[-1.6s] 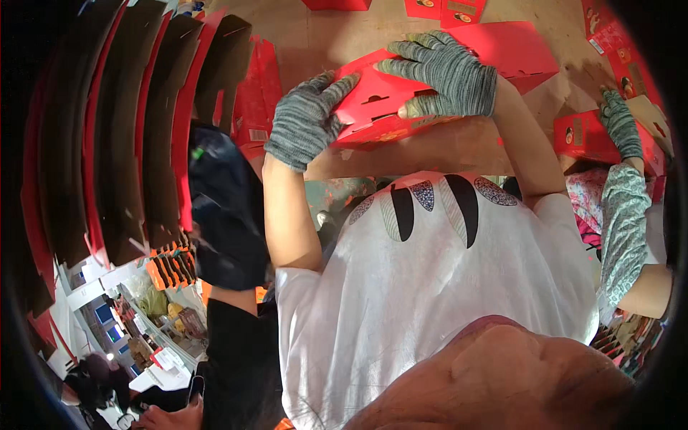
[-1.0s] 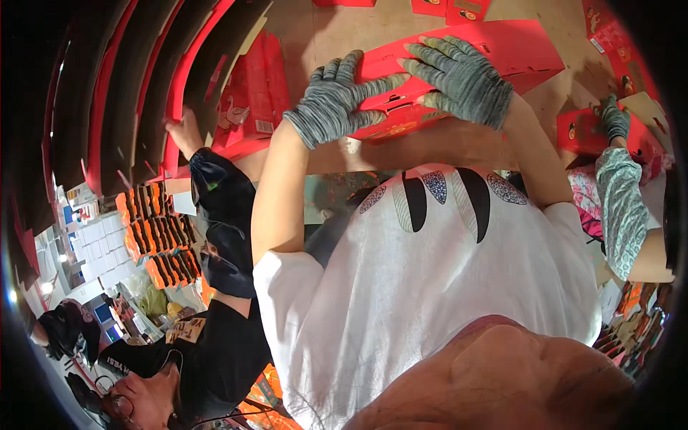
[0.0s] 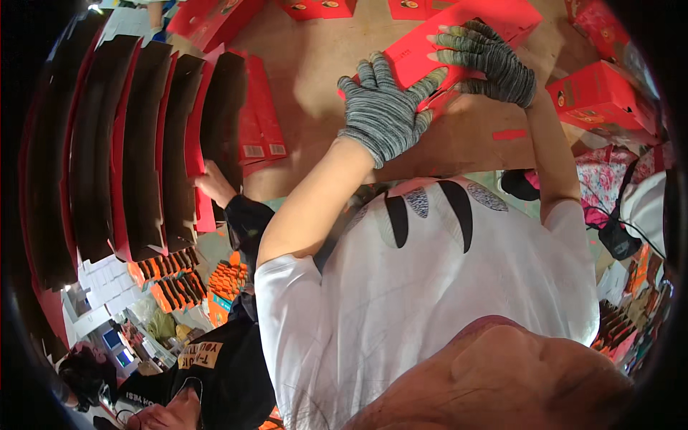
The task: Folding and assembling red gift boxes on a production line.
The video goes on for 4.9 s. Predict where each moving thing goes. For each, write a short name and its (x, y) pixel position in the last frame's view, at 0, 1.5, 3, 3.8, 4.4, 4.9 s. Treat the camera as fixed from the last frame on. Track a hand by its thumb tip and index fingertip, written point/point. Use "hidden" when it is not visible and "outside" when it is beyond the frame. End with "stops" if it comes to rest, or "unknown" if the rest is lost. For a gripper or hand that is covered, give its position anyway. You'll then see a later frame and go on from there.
red gift box with handle slot: (441, 52) (472, 48) (452, 58) (453, 49) (456, 54) (450, 56)
left hand: (423, 114)/(431, 72) (423, 118)/(418, 78) (420, 129)/(416, 73) (427, 113)/(425, 64) (429, 107)/(421, 64) (428, 109)/(428, 68)
right hand: (456, 83)/(432, 56) (407, 71)/(397, 31) (445, 110)/(428, 94) (430, 73)/(432, 100) (441, 87)/(446, 121) (432, 89)/(433, 111)

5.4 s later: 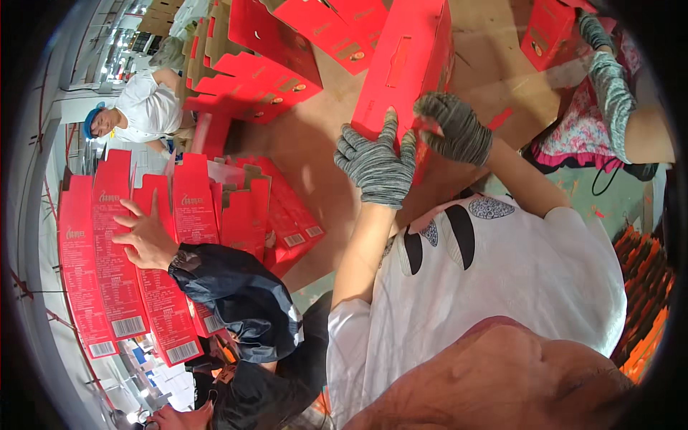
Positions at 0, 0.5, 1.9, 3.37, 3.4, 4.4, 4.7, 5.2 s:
red gift box with handle slot: (404, 77) (429, 61) outside stops
red gift box with handle slot: (328, 34) (328, 34) (376, 120) (392, 124) (391, 123) (393, 125) (399, 135) (402, 125)
left hand: (410, 135)/(386, 110) (379, 145)/(383, 134) (340, 207)/(318, 200) (366, 186)/(307, 140) (365, 186)/(306, 142) (368, 180)/(338, 138) (376, 183)/(341, 150) (340, 177)/(309, 174)
right hand: (424, 133)/(414, 106) (413, 150)/(396, 118) (465, 40)/(459, 11) (410, 64)/(407, 49) (409, 63)/(406, 46) (391, 88)/(397, 75) (377, 119)/(381, 108) (372, 108)/(380, 99)

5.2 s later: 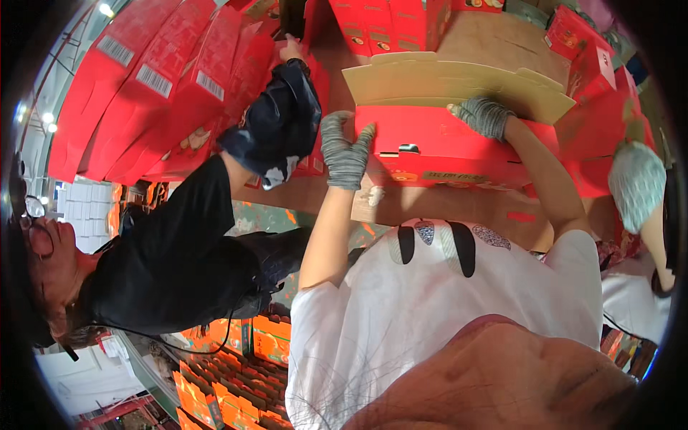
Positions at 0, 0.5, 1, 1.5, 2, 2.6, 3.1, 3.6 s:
red gift box with handle slot: (451, 138) (447, 140) (448, 142) (456, 142) (462, 147) (467, 152) (463, 150) (458, 148)
left hand: (378, 129)/(357, 104) (374, 107)/(369, 95) (374, 105)/(370, 93) (375, 22)/(396, 63) (459, 169)/(490, 123) (494, 128)/(501, 106) (511, 158)/(502, 103) (502, 168)/(516, 133)
right hand: (450, 106)/(457, 105) (468, 89)/(465, 73) (481, 104)/(472, 75) (466, 166)/(477, 130) (469, 169)/(471, 157) (546, 149)/(545, 133) (535, 155)/(537, 129) (531, 161)/(530, 139)

